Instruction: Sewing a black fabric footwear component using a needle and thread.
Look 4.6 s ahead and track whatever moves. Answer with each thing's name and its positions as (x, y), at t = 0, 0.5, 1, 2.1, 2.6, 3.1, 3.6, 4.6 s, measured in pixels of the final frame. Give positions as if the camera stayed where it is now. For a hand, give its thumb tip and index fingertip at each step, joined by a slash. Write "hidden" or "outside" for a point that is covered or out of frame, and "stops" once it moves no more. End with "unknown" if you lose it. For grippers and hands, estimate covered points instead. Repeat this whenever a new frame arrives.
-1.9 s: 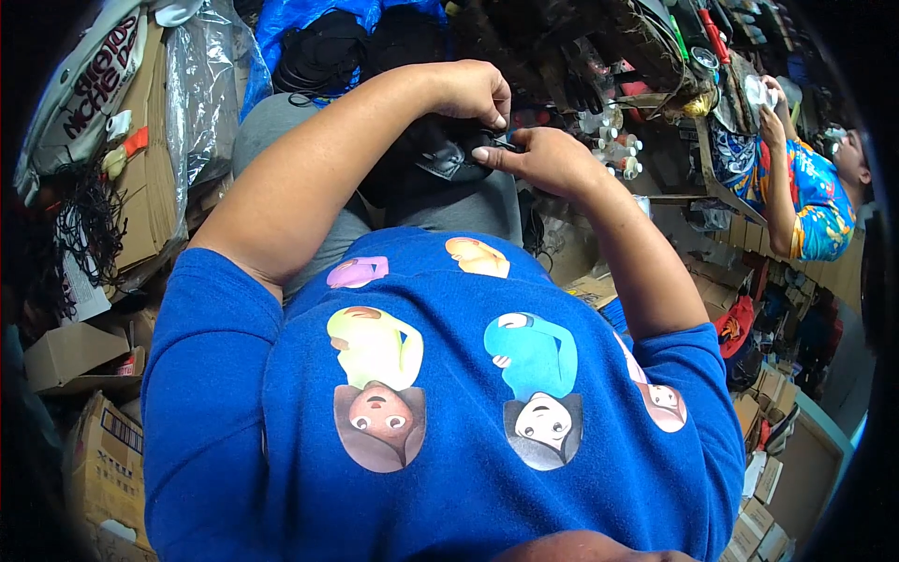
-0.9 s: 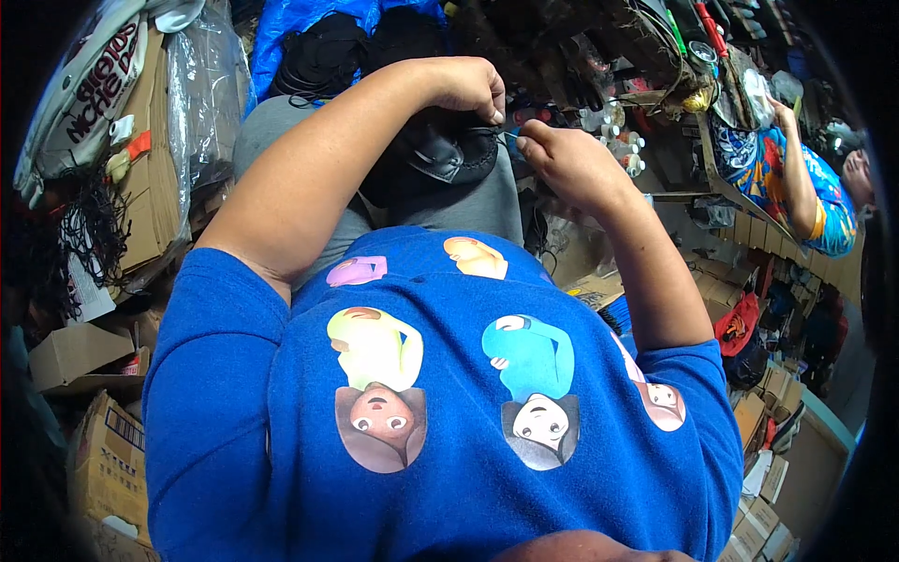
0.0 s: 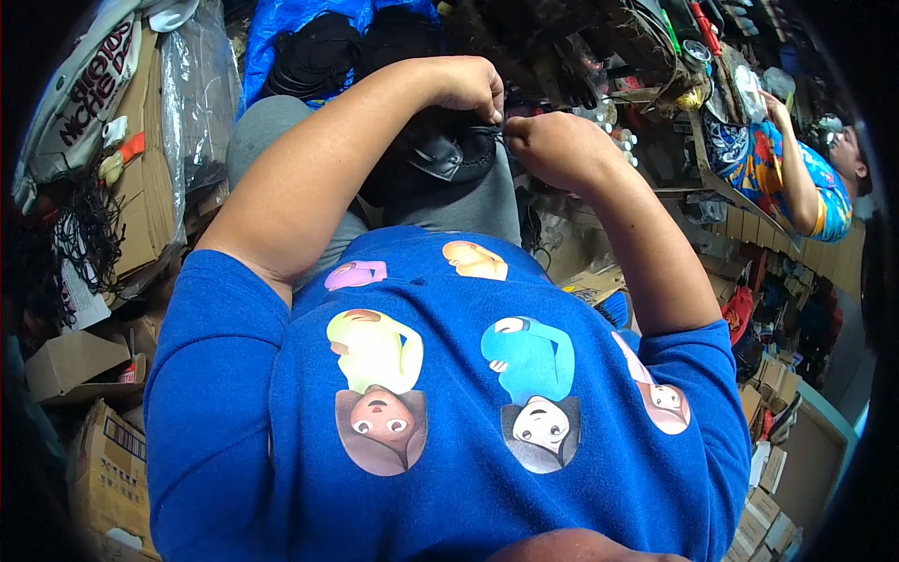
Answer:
small blue-handled metal tool: (501, 133) (496, 137) (492, 135) (499, 132) (497, 129) (495, 135) (511, 132) outside
left hand: (493, 122)/(491, 117) (497, 124)/(495, 119) (495, 119)/(490, 114) (495, 119)/(490, 117) (497, 122)/(493, 118) (494, 120)/(489, 113) (496, 114)/(488, 107) (415, 199)/(450, 159)
right hand: (515, 139)/(513, 135) (465, 153)/(495, 165) (473, 158)/(507, 163) (508, 142)/(514, 147) (506, 140)/(518, 156) (474, 165)/(517, 164) (471, 164)/(503, 164) outside

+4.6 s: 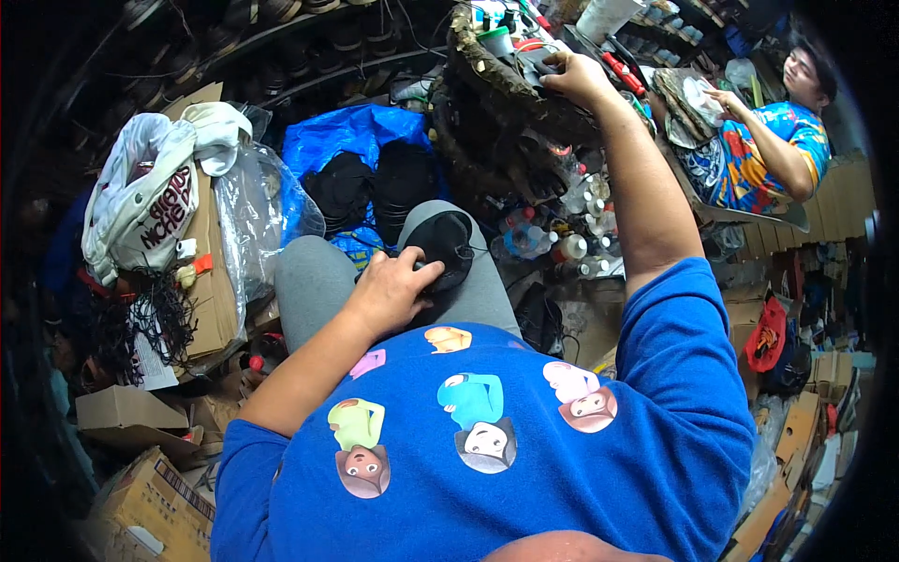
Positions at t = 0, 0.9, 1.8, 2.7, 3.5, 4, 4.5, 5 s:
black fabric shoe upper: (441, 249) (433, 266) (414, 279) stops
silver sewing needle: hidden hidden hidden hidden hidden (456, 263) (453, 272) (469, 249)
long black thread: (475, 250) hidden (432, 277) (465, 262) (540, 258) (469, 293) (462, 289) (464, 275)
left hand: (420, 304)/(441, 268) (405, 304)/(421, 283) (381, 274)/(390, 258) (389, 254)/(400, 231) (443, 268)/(447, 252) (437, 273)/(447, 254) (438, 272)/(448, 256) (426, 262)/(440, 244)
right hand: (541, 79)/(545, 59) (449, 253)/(472, 260) (448, 286)/(458, 265) (590, 245)/(588, 244) (736, 329)/(735, 325) (484, 267)/(472, 256) (476, 277)/(463, 267) (461, 270)/(454, 265)

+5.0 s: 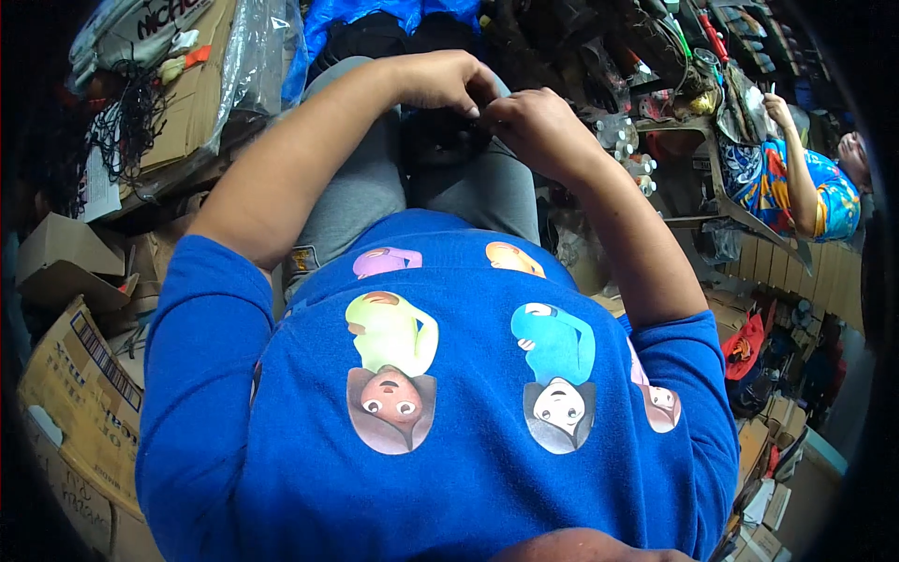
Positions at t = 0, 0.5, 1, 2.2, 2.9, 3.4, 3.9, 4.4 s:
black fabric shoe upper: (447, 135) (466, 130) (471, 130) (453, 126) (450, 124) (455, 136) stops
silver sewing needle: (518, 116) (540, 102) hidden hidden hidden hidden (493, 124) (495, 127)
long black thread: (509, 136) (514, 124) (519, 146) (533, 160) (352, 199) (362, 194) stops
left hand: (466, 112)/(487, 100) (453, 130)/(459, 112) (462, 59)/(484, 78) unknown
right hand: (504, 132)/(496, 126) (541, 110)/(537, 110) (604, 126)/(597, 155) (491, 103)/(500, 120) (478, 116)/(491, 136) (524, 161)/(539, 179) (530, 146)/(510, 128) (528, 144)/(510, 128)

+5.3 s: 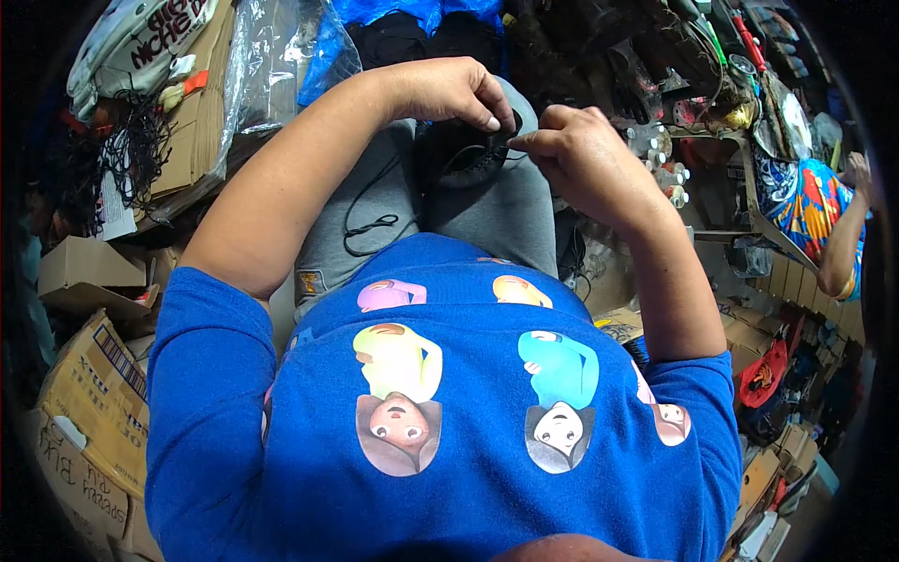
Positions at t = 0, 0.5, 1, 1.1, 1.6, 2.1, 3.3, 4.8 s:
silver sewing needle: (504, 142) (520, 144) (496, 144) (493, 144) (490, 144) (491, 143) (494, 142) (526, 148)
left hand: (496, 131)/(510, 126) (496, 136)/(517, 123) (425, 95)/(456, 89) (405, 109)/(442, 90) (441, 146)/(464, 131) (437, 144)/(468, 134) (462, 151)/(477, 132) (465, 142)/(475, 132)
right hand: (547, 153)/(524, 144) (545, 158)/(525, 143) (533, 174)/(512, 148) (533, 178)/(511, 152) (542, 167)/(510, 146) (552, 158)/(514, 143) (519, 162)/(508, 141) (552, 186)/(553, 180)

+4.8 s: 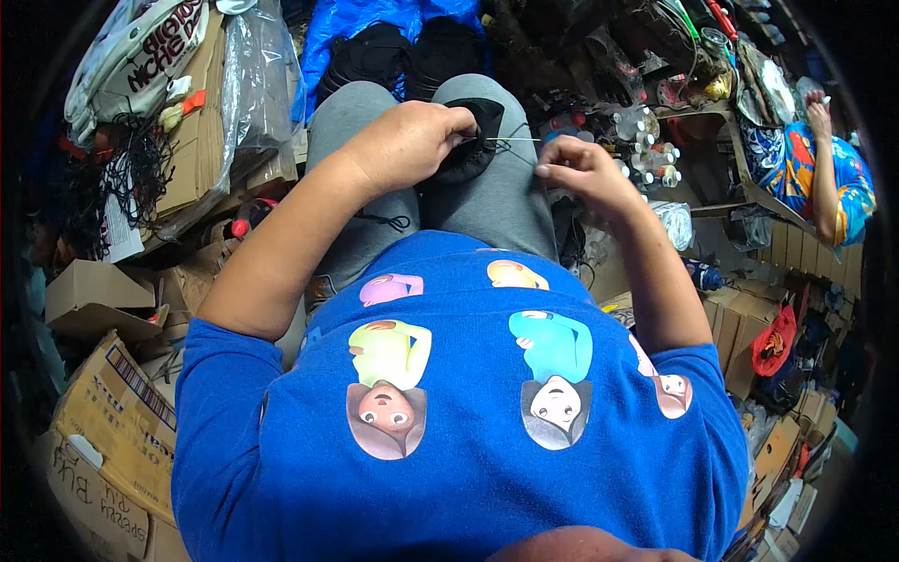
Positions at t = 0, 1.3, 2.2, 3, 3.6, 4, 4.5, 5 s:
black fabric shoe upper: (471, 143) (452, 143) (452, 143) (452, 152) (458, 155) (450, 157) (457, 143) (455, 141)
silver sewing needle: (514, 139) hidden hidden (504, 129) (494, 143) hidden hidden hidden
long black thread: (386, 221) (435, 145) (460, 131) (534, 161) (494, 150) (467, 143) (434, 136) (529, 138)
left hand: (456, 138)/(464, 128) (343, 175)/(337, 167) (401, 128)/(392, 123) (479, 139)/(480, 126) (472, 144)/(491, 133) (468, 111)/(472, 86) (378, 121)/(382, 96) (337, 53)/(377, 56)
right hand: (543, 171)/(543, 166) (530, 159)/(525, 152) (517, 134)/(517, 139) (512, 139)/(500, 129) (524, 154)/(504, 149) (494, 145)/(494, 135) (500, 142)/(500, 113) (577, 90)/(572, 116)

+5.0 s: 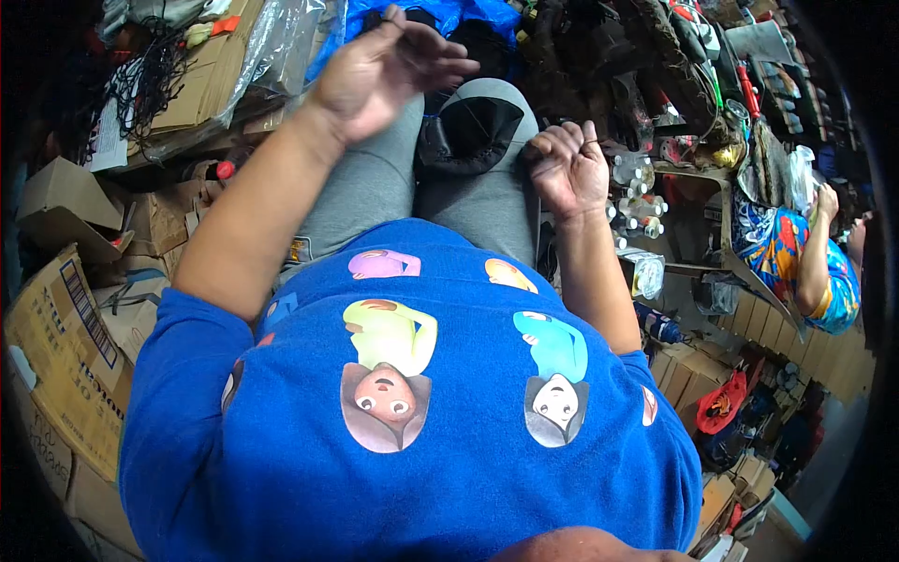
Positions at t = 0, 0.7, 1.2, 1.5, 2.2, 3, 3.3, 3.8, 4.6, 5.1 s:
silver sewing needle: hidden hidden hidden hidden (522, 142) (511, 142) (507, 147) (508, 138) (490, 136) (495, 137)
long black thread: (541, 152) (369, 96) (385, 92) (368, 65) (501, 187) (507, 189) stops
left hand: (387, 16)/(424, 31) (462, 178)/(462, 145) (461, 180)/(464, 157) (485, 116)/(495, 103) (491, 126)/(502, 123) (490, 127)/(514, 130) (481, 126)/(511, 130) (495, 128)/(515, 130) (441, 92)/(480, 83) (455, 129)/(473, 125)
right hand: (595, 121)/(585, 144) (496, 134)/(507, 99) (497, 133)/(497, 143) (490, 144)/(503, 156) (546, 172)/(540, 153) (539, 162)/(523, 142) (532, 179)/(519, 155) (531, 158)/(517, 143) (514, 162)/(512, 145) (530, 165)/(512, 145)

